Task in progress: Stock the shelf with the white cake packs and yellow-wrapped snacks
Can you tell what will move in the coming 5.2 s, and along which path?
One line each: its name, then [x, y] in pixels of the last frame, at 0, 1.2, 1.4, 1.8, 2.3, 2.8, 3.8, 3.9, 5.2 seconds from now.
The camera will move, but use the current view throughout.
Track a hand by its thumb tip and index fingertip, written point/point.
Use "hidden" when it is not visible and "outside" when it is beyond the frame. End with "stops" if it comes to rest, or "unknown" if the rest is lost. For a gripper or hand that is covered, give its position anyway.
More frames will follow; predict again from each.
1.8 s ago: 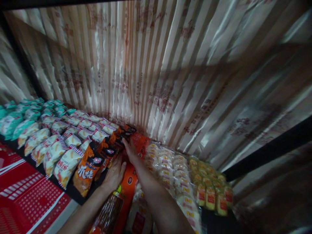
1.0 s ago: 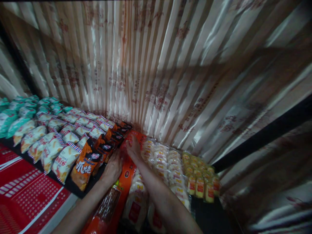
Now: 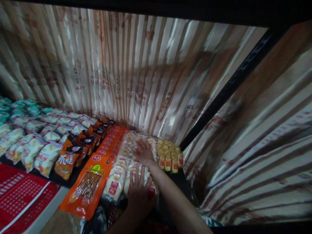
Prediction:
row of white cake packs: [137, 169] [136, 165] [136, 165] [135, 164] [136, 164] [134, 163] [133, 162] [134, 162] [131, 165]
row of white cake packs: [121, 164] [121, 164] [121, 164] [120, 162] [120, 162] [119, 160] [119, 159] [119, 159] [116, 160]
left hand: [155, 192]/[152, 176] [152, 192]/[149, 173] [152, 192]/[148, 174] [146, 190]/[144, 175] [143, 189]/[137, 173] [140, 188]/[135, 171] [138, 186]/[134, 171] [138, 187]/[135, 171] [134, 184]/[130, 171]
right hand: [133, 152]/[136, 142] [128, 154]/[131, 143] [128, 152]/[131, 142] [123, 149]/[129, 139] [124, 149]/[129, 140] [122, 148]/[126, 138] [126, 142]/[134, 135] [126, 142]/[133, 135] [126, 152]/[125, 145]

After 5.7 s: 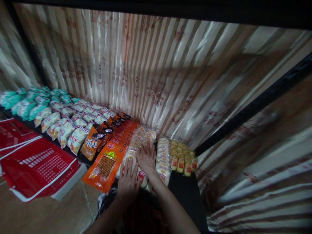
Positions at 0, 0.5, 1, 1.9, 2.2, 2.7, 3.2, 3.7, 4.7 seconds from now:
row of white cake packs: [145, 161] [146, 159] [145, 159] [146, 157] [146, 157] [146, 155] [146, 155] [146, 155] [146, 152]
left hand: [141, 177]/[138, 164] [144, 178]/[140, 165] [143, 178]/[140, 163] [145, 174]/[146, 162] [145, 173]/[145, 162] [147, 173]/[146, 163] [146, 173]/[147, 163] [145, 173]/[145, 163] [124, 147]/[124, 141]
right hand: [138, 152]/[142, 145] [137, 151]/[143, 144] [138, 148]/[144, 142] [144, 138]/[151, 134] [144, 138]/[150, 134] [139, 136]/[140, 130] [134, 136]/[136, 133] [139, 135]/[137, 132] [135, 139]/[133, 140]

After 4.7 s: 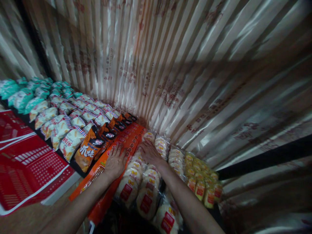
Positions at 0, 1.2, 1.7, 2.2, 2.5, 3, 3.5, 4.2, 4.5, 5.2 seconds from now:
right hand: [140, 148]/[138, 148] [131, 134]/[132, 131] [132, 136]/[134, 132] [134, 136]/[132, 132] [127, 153]/[127, 150] [128, 150]/[132, 142] [126, 151]/[131, 141] [125, 153]/[130, 141] [128, 153]/[133, 140] [136, 147]/[137, 140]

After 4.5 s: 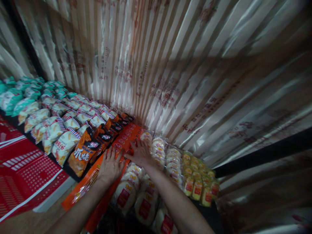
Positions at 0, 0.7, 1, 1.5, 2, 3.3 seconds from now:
right hand: [125, 155]/[130, 141] [133, 148]/[135, 141] [131, 148]/[135, 141] [132, 148]/[134, 142] [130, 149]/[134, 142] [118, 142]/[121, 137]

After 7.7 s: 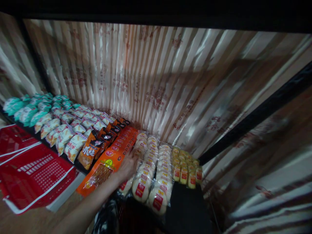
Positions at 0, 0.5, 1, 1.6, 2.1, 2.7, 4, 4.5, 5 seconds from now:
left hand: [136, 160]/[141, 156] [117, 182]/[120, 171] [126, 190]/[129, 177] [152, 200]/[151, 184] [150, 195]/[150, 180] [145, 191]/[148, 179] [146, 189]/[146, 177] [145, 187]/[144, 176] [145, 186]/[144, 175]

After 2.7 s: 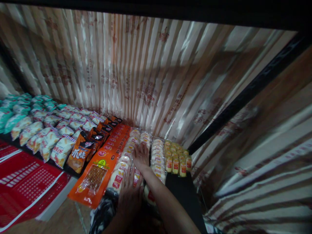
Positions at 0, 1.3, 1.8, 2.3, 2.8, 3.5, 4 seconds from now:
right hand: [134, 151]/[135, 145] [133, 139]/[134, 134] [135, 134]/[135, 130] [137, 130]/[136, 134] [133, 128]/[133, 130] [131, 139]/[130, 135] unknown

